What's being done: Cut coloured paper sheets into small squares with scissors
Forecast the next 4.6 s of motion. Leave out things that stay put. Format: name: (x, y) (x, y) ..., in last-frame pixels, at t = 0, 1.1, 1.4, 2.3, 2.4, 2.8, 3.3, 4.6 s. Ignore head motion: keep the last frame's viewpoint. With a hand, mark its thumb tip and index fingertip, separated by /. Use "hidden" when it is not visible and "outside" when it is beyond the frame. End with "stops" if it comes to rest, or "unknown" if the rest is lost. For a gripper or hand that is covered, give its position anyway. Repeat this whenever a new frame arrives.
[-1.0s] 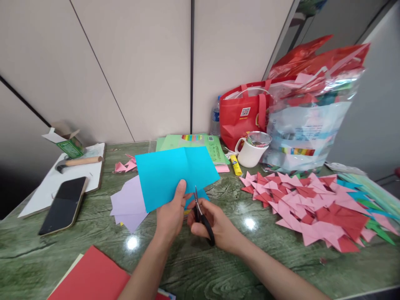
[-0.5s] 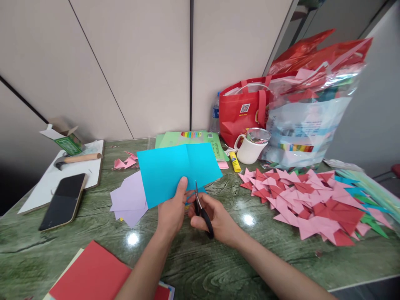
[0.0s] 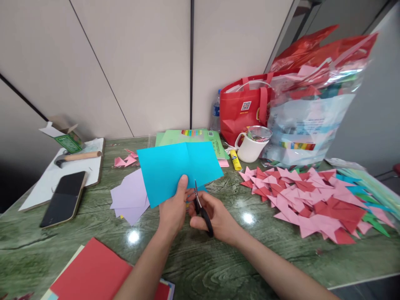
blue paper sheet: hidden (178, 171) (178, 171) (179, 171) (179, 171) (180, 171) (180, 171) (186, 173)
right hand: (190, 227)/(191, 204) (190, 223)/(191, 206) (189, 224)/(191, 207) (188, 218)/(192, 207) (188, 217)/(192, 208) (188, 217)/(191, 209) (187, 218)/(192, 210) (189, 216)/(194, 206)

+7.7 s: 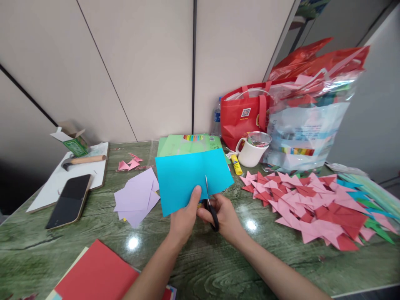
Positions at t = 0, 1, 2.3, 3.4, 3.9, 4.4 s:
black-handled scissors: (210, 205) (210, 205) (209, 204) (226, 189) (228, 191) (211, 202)
blue paper sheet: (192, 178) (193, 178) (193, 178) (196, 215) (200, 174) (173, 168)
left hand: (196, 189)/(187, 182) (197, 189)/(190, 184) (194, 188)/(189, 184) (189, 197)/(194, 197) (216, 209)/(210, 188) (181, 173)/(182, 168)
right hand: (195, 213)/(201, 202) (195, 210)/(204, 203) (195, 209)/(200, 204) (216, 188)/(211, 183) (220, 182)/(223, 183) (201, 204)/(198, 196)

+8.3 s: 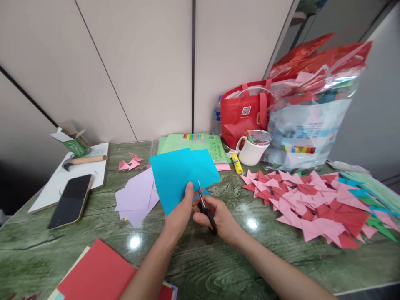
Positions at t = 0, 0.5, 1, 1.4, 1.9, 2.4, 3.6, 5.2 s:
blue paper sheet: (182, 176) (182, 175) (181, 175) (182, 176) (187, 178) (191, 178) (191, 177) hidden
left hand: (193, 183)/(200, 187) (193, 182)/(200, 187) (193, 182)/(199, 188) (193, 182)/(199, 188) (192, 183)/(189, 187) (192, 184)/(187, 186) (195, 186)/(191, 187) unknown
right hand: (193, 217)/(192, 209) (193, 216)/(193, 210) (193, 215)/(196, 211) (192, 215)/(196, 213) (194, 220)/(196, 206) (195, 215)/(202, 208) (194, 213)/(197, 207) (195, 208)/(197, 208)

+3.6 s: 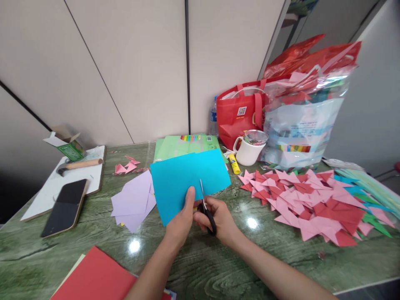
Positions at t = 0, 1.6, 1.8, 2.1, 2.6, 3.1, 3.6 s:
black-handled scissors: (205, 208) (205, 205) (203, 203) (173, 191) (128, 224) (194, 223) (289, 239)
blue paper sheet: (188, 180) hidden hidden (142, 168) (48, 224) (119, 201) (119, 201)
right hand: (190, 217)/(194, 210) (192, 212)/(194, 211) (191, 208)/(192, 207) (159, 195)/(165, 197) (110, 221)/(118, 232) (187, 212)/(179, 220) (281, 229)/(269, 227)

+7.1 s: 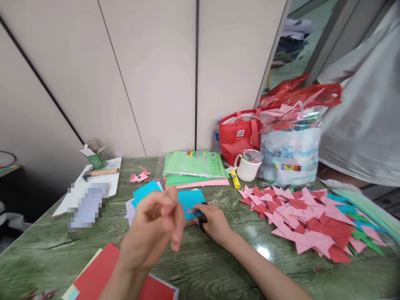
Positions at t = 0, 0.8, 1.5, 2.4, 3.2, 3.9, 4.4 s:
black-handled scissors: (200, 216) (229, 197) (223, 202) (213, 206) (237, 190) (234, 191) (201, 218)
blue paper sheet: (191, 202) (203, 191) (196, 197) (191, 213) (195, 184) (192, 190) (179, 181)
left hand: (169, 216)/(173, 212) (186, 196)/(185, 194) (192, 202)/(192, 202) (186, 199)/(191, 195) (160, 198)/(178, 199) (184, 190)/(183, 183) (184, 184)/(185, 182)
right hand: (198, 219)/(192, 211) (217, 192)/(222, 190) (210, 199)/(216, 196) (205, 207)/(203, 196) (226, 186)/(230, 182) (223, 187)/(226, 182) (194, 230)/(192, 219)

